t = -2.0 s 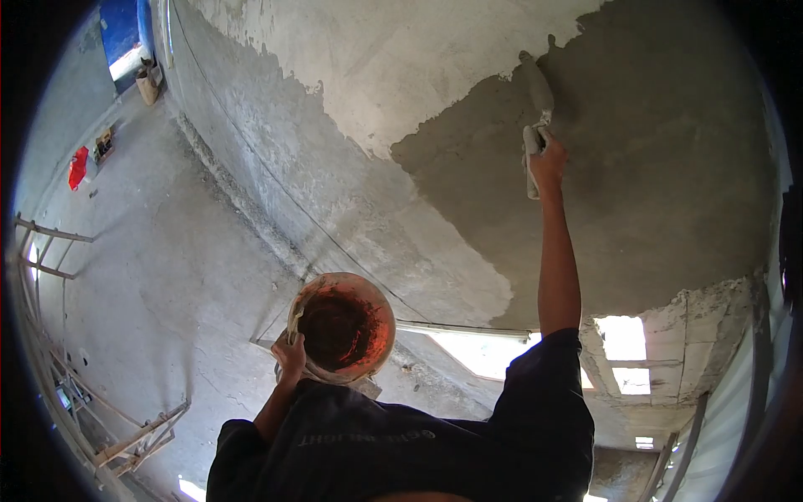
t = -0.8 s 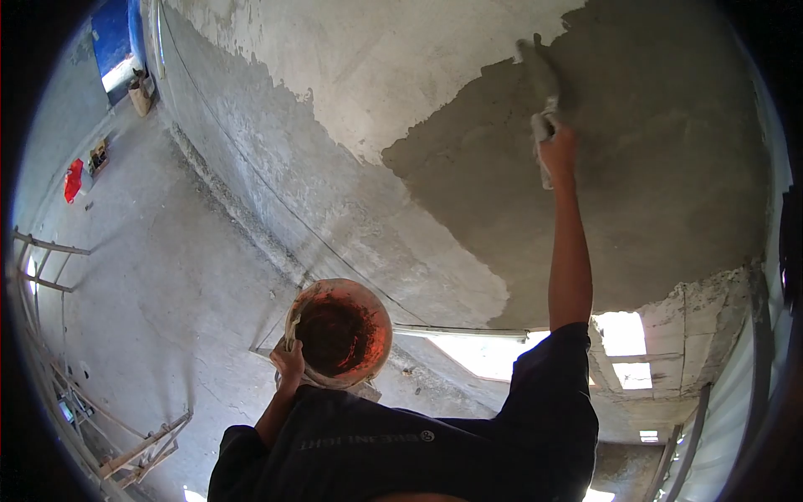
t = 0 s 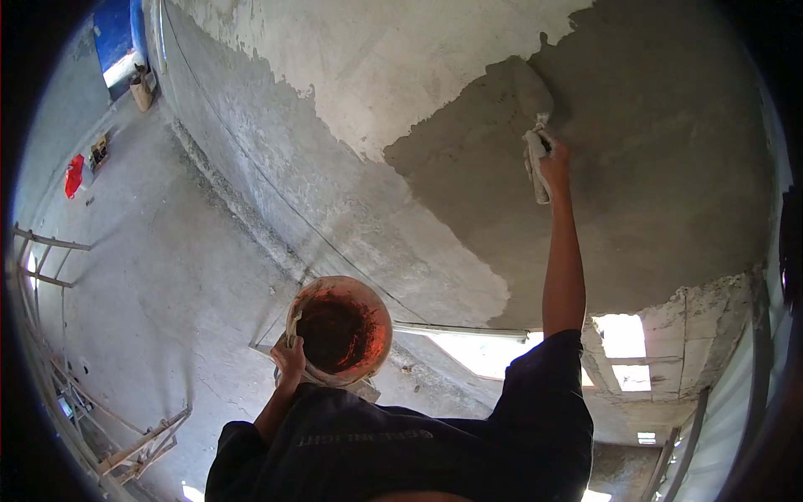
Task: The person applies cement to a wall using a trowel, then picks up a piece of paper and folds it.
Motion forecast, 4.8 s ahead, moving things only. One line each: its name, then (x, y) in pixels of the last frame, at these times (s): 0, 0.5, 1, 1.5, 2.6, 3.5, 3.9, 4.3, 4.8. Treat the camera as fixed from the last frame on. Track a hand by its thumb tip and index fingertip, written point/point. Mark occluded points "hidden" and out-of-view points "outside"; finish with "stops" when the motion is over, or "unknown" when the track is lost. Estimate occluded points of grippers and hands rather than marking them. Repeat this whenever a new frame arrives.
pointed cement trowel: (540, 120) (531, 118) (522, 141) (542, 124) (568, 123) (555, 107) (575, 119) (553, 109) (581, 84)
right hand: (528, 135)/(526, 143) (519, 136)/(528, 131) (520, 160)/(525, 156) (532, 138)/(533, 145) (562, 136)/(558, 143) (554, 116)/(554, 122) (557, 136)/(561, 137) (548, 124)/(556, 122) (581, 93)/(576, 102)

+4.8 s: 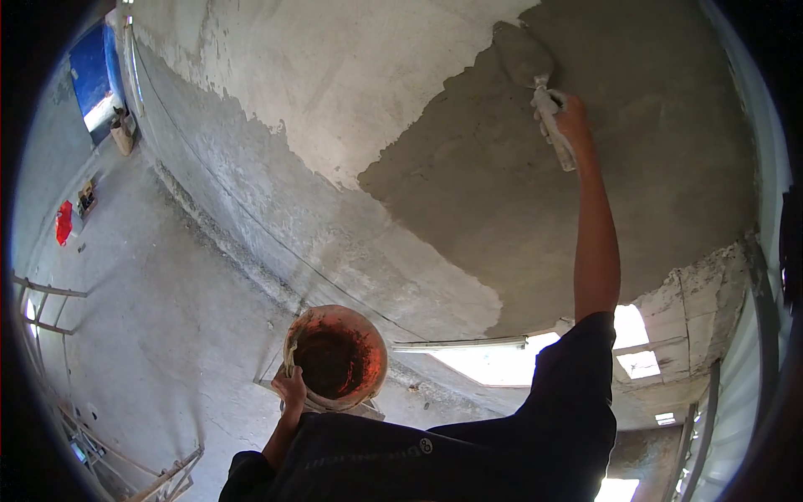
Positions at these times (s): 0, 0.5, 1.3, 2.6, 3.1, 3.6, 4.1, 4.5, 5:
pointed cement trowel: (540, 84) (564, 118) (550, 82) (565, 75) (573, 65) (546, 92) (544, 80) (536, 116) (534, 102)
right hand: (541, 94)/(538, 103) (560, 131)/(557, 139) (560, 97)/(557, 92) (559, 91)/(567, 96) (572, 81)/(577, 78) (547, 105)/(544, 107) (539, 99)/(538, 94) (531, 131)/(535, 130) (525, 120)/(531, 118)

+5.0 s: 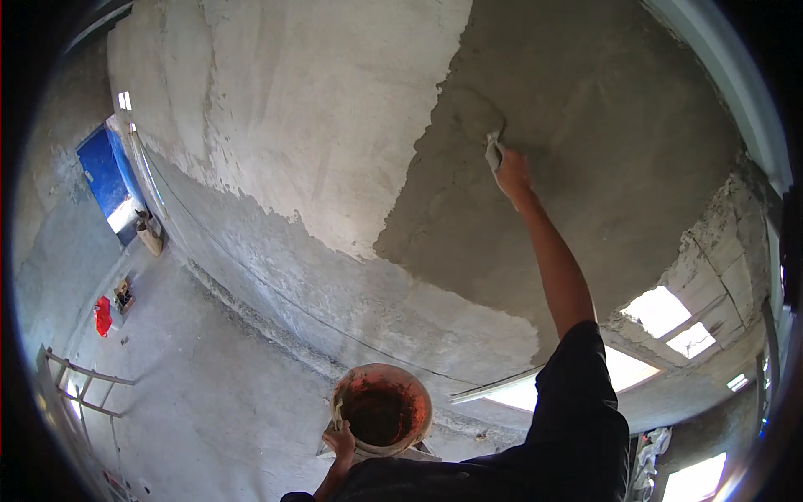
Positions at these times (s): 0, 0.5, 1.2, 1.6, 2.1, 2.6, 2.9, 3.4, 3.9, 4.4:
pointed cement trowel: (493, 136) (476, 396) (459, 488) (457, 451) (450, 456) (454, 458) (453, 457) (450, 458) (446, 442) (450, 461)
left hand: (346, 421)/(341, 424) (343, 422)/(337, 426) (343, 415)/(330, 423) (341, 421)/(332, 428) (334, 427)/(326, 435) (336, 427)/(330, 435) stops
right hand: (491, 155)/(496, 151) (465, 407)/(475, 399) (448, 491)/(449, 496) (448, 459)/(450, 463) (441, 464)/(446, 459) (448, 466)/(451, 471) (445, 468)/(447, 474) (443, 468)/(448, 473) (441, 452)/(444, 459) (443, 469)/(448, 475)

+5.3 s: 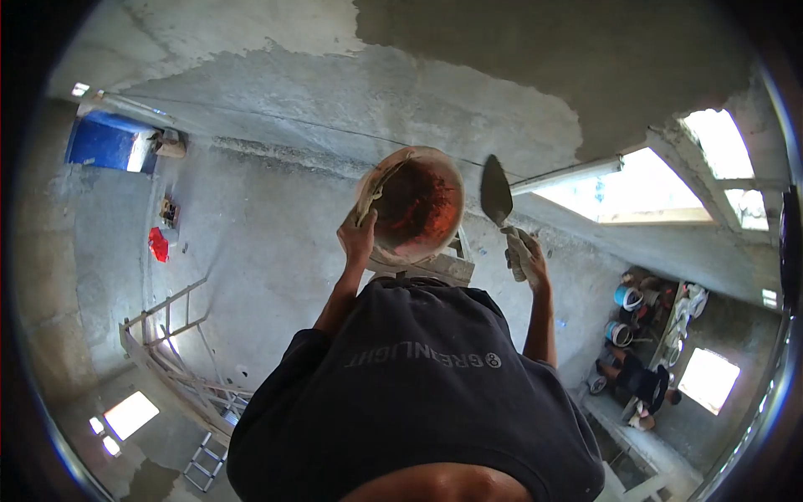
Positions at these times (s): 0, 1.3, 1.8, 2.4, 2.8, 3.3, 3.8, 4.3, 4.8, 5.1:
orange cement bucket: (410, 205) (438, 188) (449, 194) (447, 188) (450, 182) (445, 182) (449, 184) (428, 170) (386, 213) (387, 202)
pointed cement trowel: (504, 220) (452, 211) (435, 209) (438, 205) (437, 206) (433, 198) (436, 187) (454, 209) (430, 206) (422, 231)
left hand: (374, 211)/(364, 209) (386, 194)/(375, 179) (387, 190)/(378, 181) (372, 176)/(368, 170) (372, 177)/(368, 172) (367, 185)/(364, 178) (375, 184)/(372, 178) (363, 184)/(359, 180) (346, 233)/(346, 243) (348, 234)/(351, 242)
right hand: (512, 237)/(503, 232) (464, 224)/(462, 228) (448, 228)/(447, 223) (451, 229)/(440, 226) (446, 227)/(432, 232) (440, 211)/(421, 218) (447, 201)/(433, 203) (454, 238)/(445, 232) (449, 239)/(454, 216) (449, 243)/(448, 221)

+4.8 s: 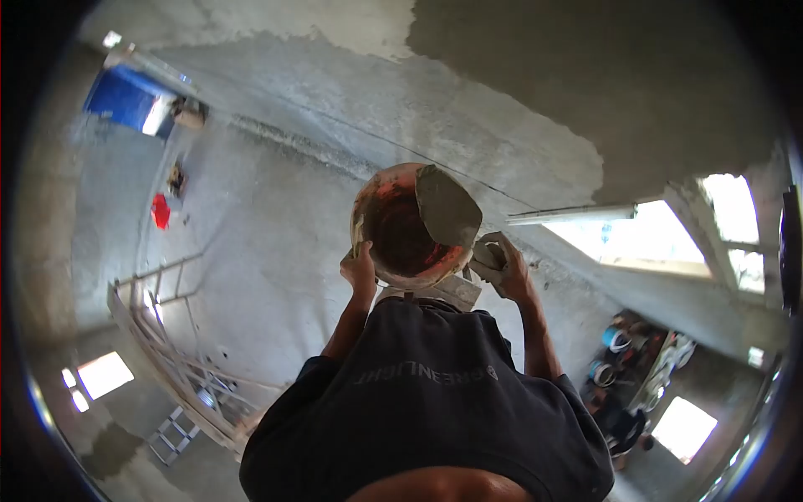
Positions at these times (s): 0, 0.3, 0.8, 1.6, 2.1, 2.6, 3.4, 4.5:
pointed cement trowel: (460, 230) (446, 252) (447, 251) (482, 90) (486, 78) (482, 85) (478, 82) (485, 73)
left hand: (366, 239)/(363, 249) (368, 240)/(369, 249) (375, 235)/(372, 242) (376, 262)/(373, 270) stops
right hand: (474, 264)/(481, 243) (470, 268)/(474, 246) (477, 266)/(479, 247) (482, 106)/(487, 102) (490, 93)/(496, 84) (485, 98)/(488, 93) (480, 99)/(486, 97) (482, 92)/(488, 87)

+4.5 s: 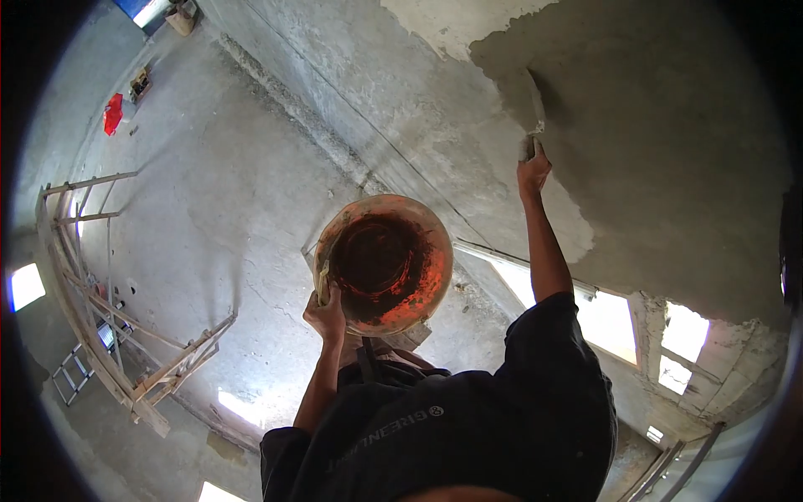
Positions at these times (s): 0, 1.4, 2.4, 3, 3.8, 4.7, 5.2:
pointed cement trowel: (536, 122) (581, 108) (571, 125) (571, 113) (586, 127) (564, 120) (575, 125)
right hand: (524, 140)/(530, 136) (570, 122)/(575, 122) (563, 142)/(567, 142) (568, 139)/(570, 129) (574, 153)/(582, 145) (569, 143)/(580, 135) (570, 149)/(575, 140)

